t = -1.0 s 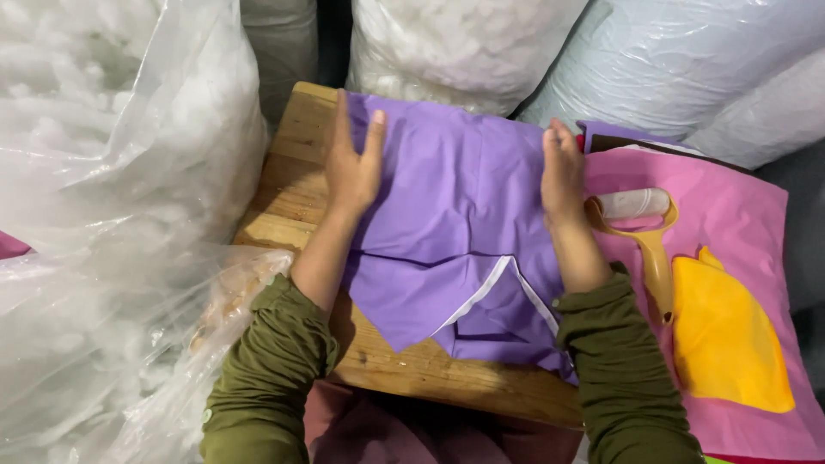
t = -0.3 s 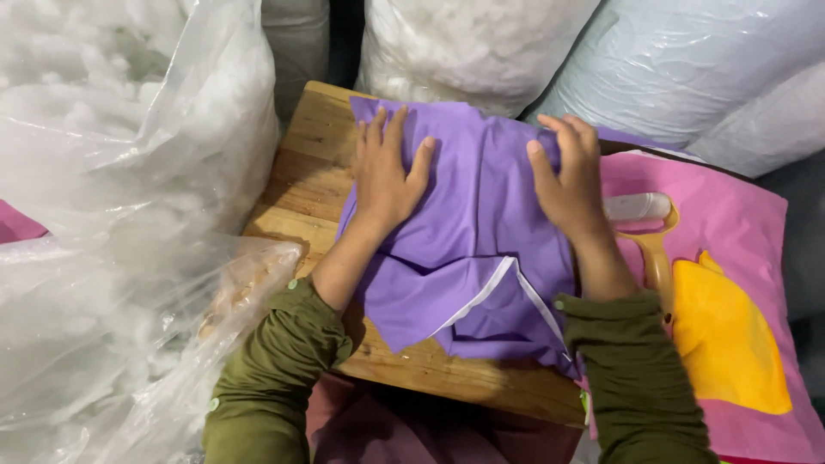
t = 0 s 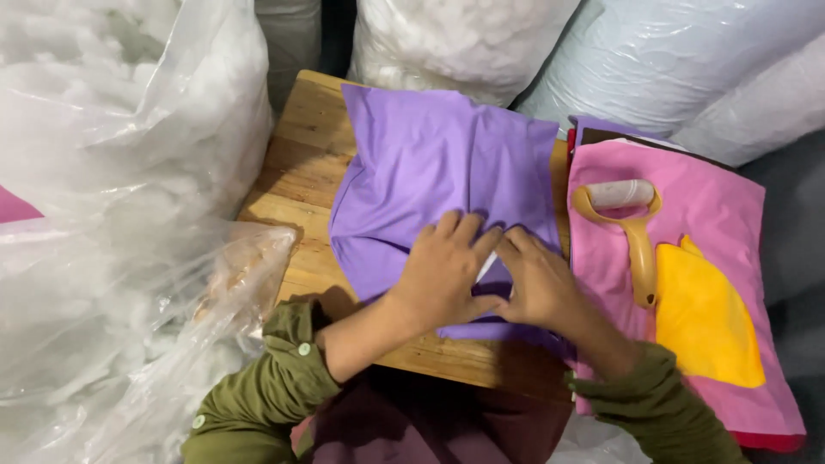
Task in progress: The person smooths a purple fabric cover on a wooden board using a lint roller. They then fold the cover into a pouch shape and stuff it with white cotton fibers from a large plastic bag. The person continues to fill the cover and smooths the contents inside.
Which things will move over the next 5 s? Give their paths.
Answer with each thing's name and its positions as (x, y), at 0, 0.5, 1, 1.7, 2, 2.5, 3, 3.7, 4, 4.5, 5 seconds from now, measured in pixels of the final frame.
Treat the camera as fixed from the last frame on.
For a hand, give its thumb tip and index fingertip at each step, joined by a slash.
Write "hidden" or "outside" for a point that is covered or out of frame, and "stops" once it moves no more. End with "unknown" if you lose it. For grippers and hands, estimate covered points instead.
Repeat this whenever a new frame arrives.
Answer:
purple fabric cover: (449, 210) (462, 232) (493, 217) (482, 212) (442, 205) (464, 207) (458, 197) (475, 181) (471, 183) (459, 193) (450, 194)
white cotton stuffing: hidden (445, 279) (489, 221) (421, 208) (467, 195) (457, 202) (466, 172) (483, 175) (476, 169) (450, 183) (455, 172)
left hand: (496, 303)/(497, 231) (364, 246)/(375, 221) (304, 207)/(333, 198) (259, 180)/(262, 142) (265, 176)/(275, 142) (380, 218)/(295, 161) (306, 141)/(312, 134) (292, 100)/(341, 111) (331, 131)/(348, 119) (377, 190)/(364, 100) (431, 183)/(447, 167)
right hand: (476, 300)/(485, 243) (555, 255)/(545, 240) (698, 220)/(675, 192) (709, 211)/(698, 176) (623, 235)/(643, 158) (631, 168)/(617, 150) (586, 190)/(597, 153) (617, 148)/(602, 140) (606, 158)/(604, 143) (467, 219)/(456, 205) (469, 223)/(442, 219)

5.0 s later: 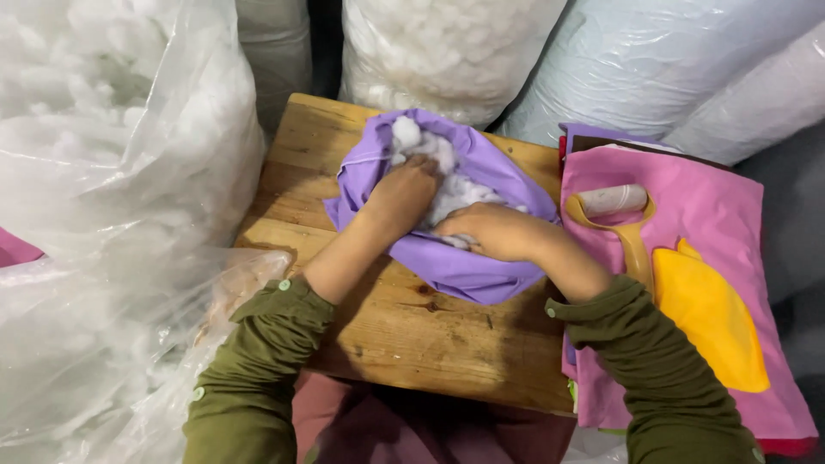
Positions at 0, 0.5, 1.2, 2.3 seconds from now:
purple fabric cover: (445, 210) (446, 218) (450, 224) (452, 228)
white cotton stuffing: (449, 188) (464, 211) (458, 224) (464, 222)
left hand: (426, 199)/(442, 183) (435, 219)/(452, 203) (429, 197)/(440, 185) (456, 237)/(461, 195)
right hand: (464, 239)/(437, 236) (499, 196)/(491, 168) (472, 228)/(455, 195) (488, 265)/(480, 219)

